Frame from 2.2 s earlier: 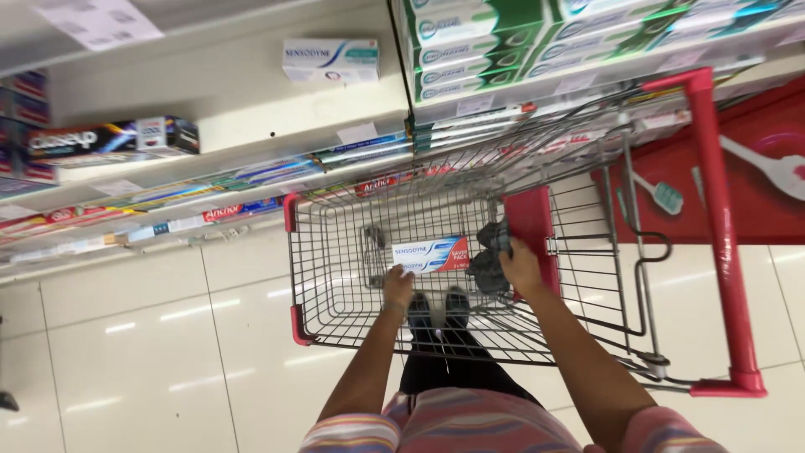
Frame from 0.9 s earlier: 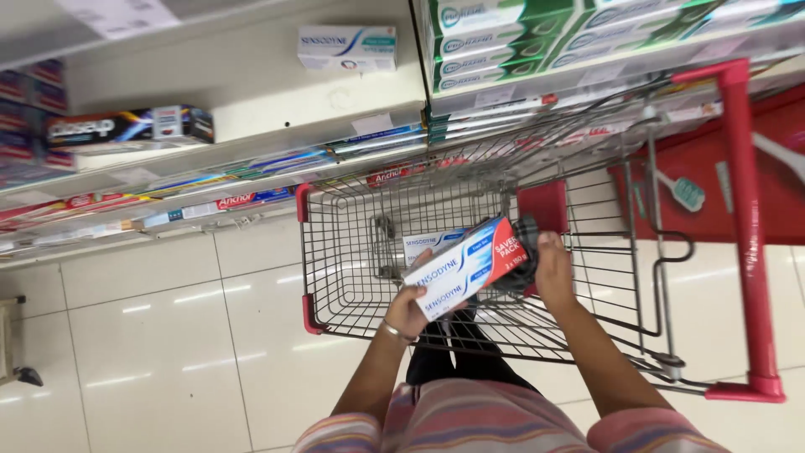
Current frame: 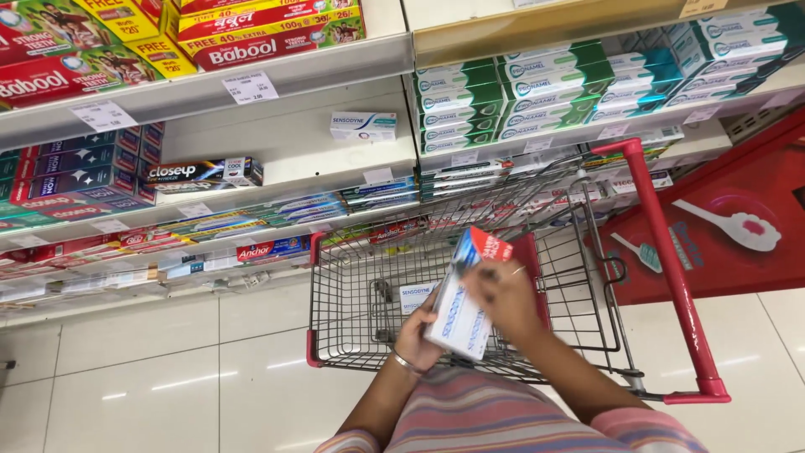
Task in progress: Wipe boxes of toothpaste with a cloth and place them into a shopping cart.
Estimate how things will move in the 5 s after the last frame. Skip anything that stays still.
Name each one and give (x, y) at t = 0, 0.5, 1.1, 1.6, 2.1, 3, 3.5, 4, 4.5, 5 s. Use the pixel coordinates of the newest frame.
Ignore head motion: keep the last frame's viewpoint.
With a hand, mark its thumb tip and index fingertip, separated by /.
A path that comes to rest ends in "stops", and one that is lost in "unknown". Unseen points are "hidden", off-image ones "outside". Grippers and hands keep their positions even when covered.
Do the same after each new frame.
Sensodyne saver pack toothpaste box: (468, 293) (458, 300) (443, 294) (434, 285) (435, 282) (413, 282) (429, 302) (416, 294) (428, 300) (431, 298)
dark gray plaid cloth: (483, 279) (503, 293) (456, 319) (446, 268) (467, 293) (430, 307) (454, 317) (446, 298) (464, 295) (481, 278)
left hand: (432, 315)/(451, 282) (434, 310)/(443, 274) (414, 308)/(437, 292) (416, 286)/(445, 283) (408, 291)/(435, 280) (392, 288)/(411, 268) (420, 284)/(427, 270) (396, 284)/(425, 267) (414, 302)/(437, 296) (414, 295)/(448, 281)
right hand: (470, 290)/(469, 284) (500, 244)/(501, 234) (452, 317)/(458, 302) (442, 271)/(442, 256) (444, 271)/(452, 278) (432, 307)/(433, 276) (438, 262)/(443, 230) (425, 308)/(421, 274) (452, 274)/(450, 259) (493, 242)/(491, 228)

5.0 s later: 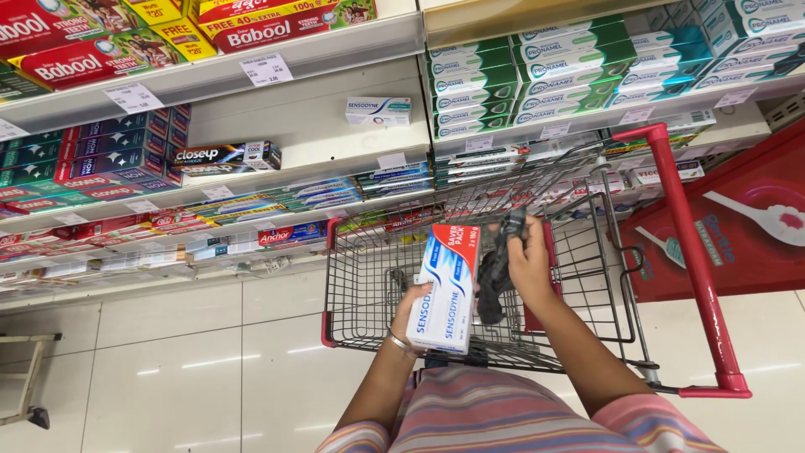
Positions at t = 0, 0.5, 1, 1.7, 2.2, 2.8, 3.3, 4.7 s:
dark gray plaid cloth: (497, 271) (484, 279) (488, 278) (474, 284) (504, 289) (483, 301) (486, 294) (506, 275)
left hand: (428, 285)/(463, 272) (414, 282)/(440, 275) (416, 290)/(443, 279) (413, 273)/(444, 269) (409, 270)/(452, 274) (422, 272)/(447, 272) (424, 276)/(453, 278) (414, 271)/(450, 273)
right hand: (511, 234)/(509, 220) (451, 311)/(446, 291) (447, 332)/(431, 315) (435, 329)/(423, 314) (445, 310)/(436, 302) (465, 274)/(464, 253) (465, 251)/(462, 234) (449, 304)/(446, 302)

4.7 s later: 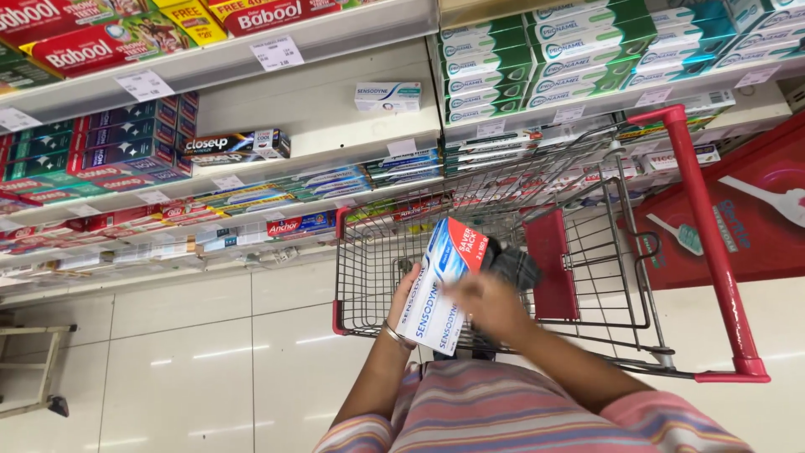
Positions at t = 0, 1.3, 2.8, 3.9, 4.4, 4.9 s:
Sensodyne saver pack toothpaste box: (443, 284) (536, 307) (521, 188) outside outside outside
dark gray plaid cloth: (508, 267) (606, 297) (588, 315) stops
left hand: (416, 265)/(452, 266) (518, 310)/(543, 300) (444, 150)/(487, 158) outside outside outside
right hand: (451, 297)/(448, 295) (631, 254)/(647, 238) (580, 176)/(569, 163) outside outside outside

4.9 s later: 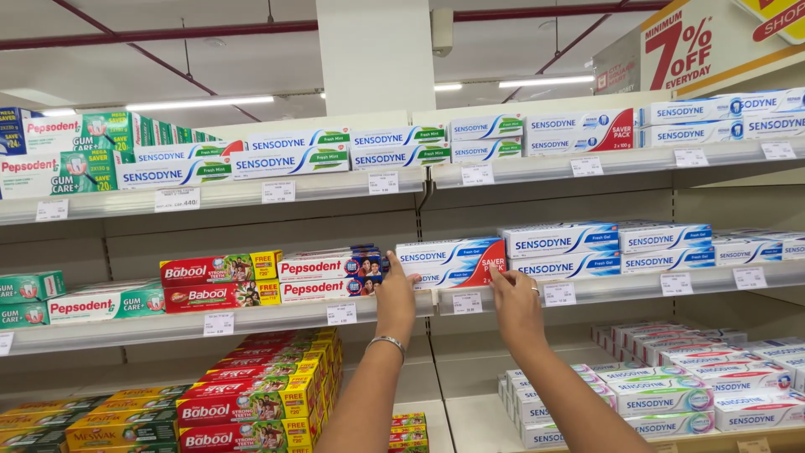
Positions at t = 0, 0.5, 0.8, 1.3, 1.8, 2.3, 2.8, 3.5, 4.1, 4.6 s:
Sensodyne saver pack toothpaste box: (452, 264) (451, 281) (444, 257) hidden hidden hidden hidden hidden hidden hidden
left hand: (418, 275)/(387, 252) (407, 301)/(386, 272) outside outside outside outside outside outside outside outside
right hand: (493, 285)/(490, 268) (502, 321)/(497, 306) outside outside outside outside outside outside outside outside

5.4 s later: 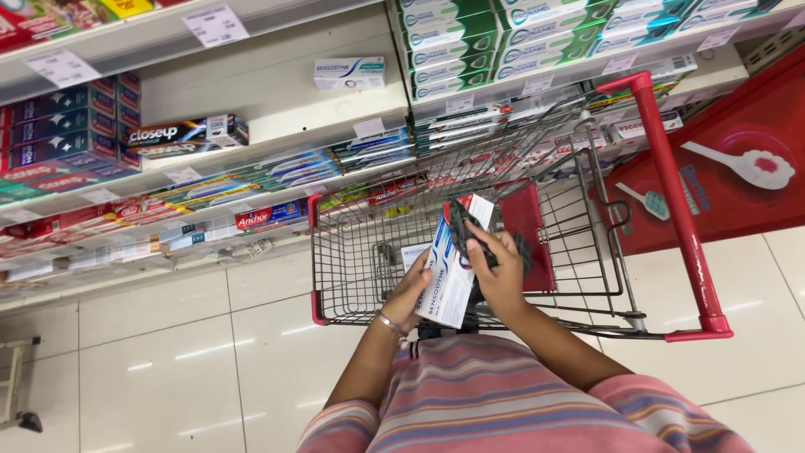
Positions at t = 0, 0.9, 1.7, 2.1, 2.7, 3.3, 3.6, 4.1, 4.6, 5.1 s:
Sensodyne saver pack toothpaste box: (454, 260) (443, 271) (414, 261) (438, 271) (442, 257) (444, 261) (431, 259) (435, 267) (423, 264) (436, 268)
dark gray plaid cloth: (484, 254) (476, 260) (475, 282) (470, 251) (460, 239) (458, 246) (492, 271) (471, 267) (463, 283) (473, 280)
left hand: (425, 270)/(443, 247) (414, 259)/(452, 261) (395, 257)/(425, 246) (417, 255)/(447, 254) (425, 252)/(451, 250) (419, 252)/(449, 252) (403, 251)/(436, 247) (410, 264)/(436, 257) (401, 258)/(428, 250) (417, 262)/(442, 257)
right hand: (469, 245)/(469, 225) (458, 234)/(459, 225) (448, 310)/(441, 295) (455, 241)/(454, 228) (451, 238)/(450, 231) (457, 250)/(459, 244) (452, 282)/(451, 274) (468, 254)/(469, 237) (457, 263)/(456, 258) (469, 251)/(466, 241)

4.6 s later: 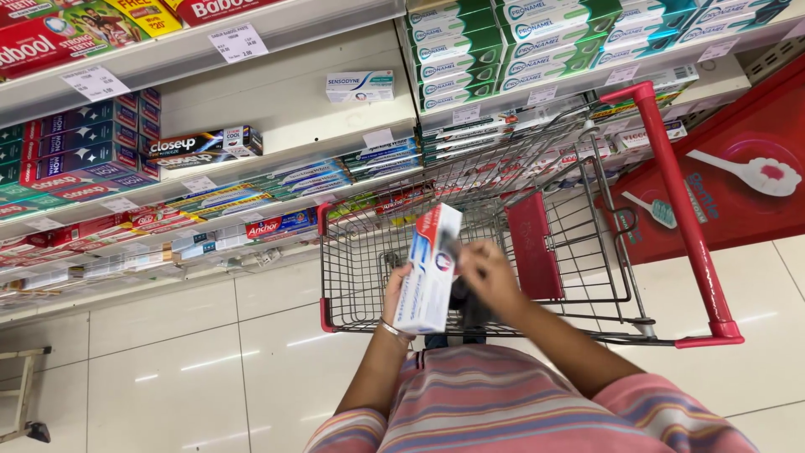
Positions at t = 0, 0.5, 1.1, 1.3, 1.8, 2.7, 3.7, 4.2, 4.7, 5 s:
Sensodyne saver pack toothpaste box: (428, 269) (440, 274) (431, 267) (435, 271) (440, 281) (425, 273) (430, 269) (433, 270) (444, 278) (452, 277)
dark gray plaid cloth: (468, 287) (478, 282) (444, 296) (473, 265) (482, 277) (497, 266) (496, 265) (463, 265) (490, 273) (497, 286)
left hand: (406, 264)/(433, 255) (421, 268)/(447, 263) (404, 244)/(439, 243) (402, 251)/(443, 251) (414, 258)/(444, 253) (414, 266)/(437, 258) (406, 257)/(434, 252) (397, 261)/(439, 255) (420, 281)/(446, 275) (434, 279)/(456, 272)
right hand: (462, 268)/(461, 263) (473, 256)/(470, 246) (438, 298)/(428, 274) (459, 237)/(455, 212) (470, 232)/(466, 208) (447, 309)/(436, 288) (444, 302)/(431, 284) (458, 257)/(451, 236) (485, 230)/(484, 209) (483, 267)/(483, 247)

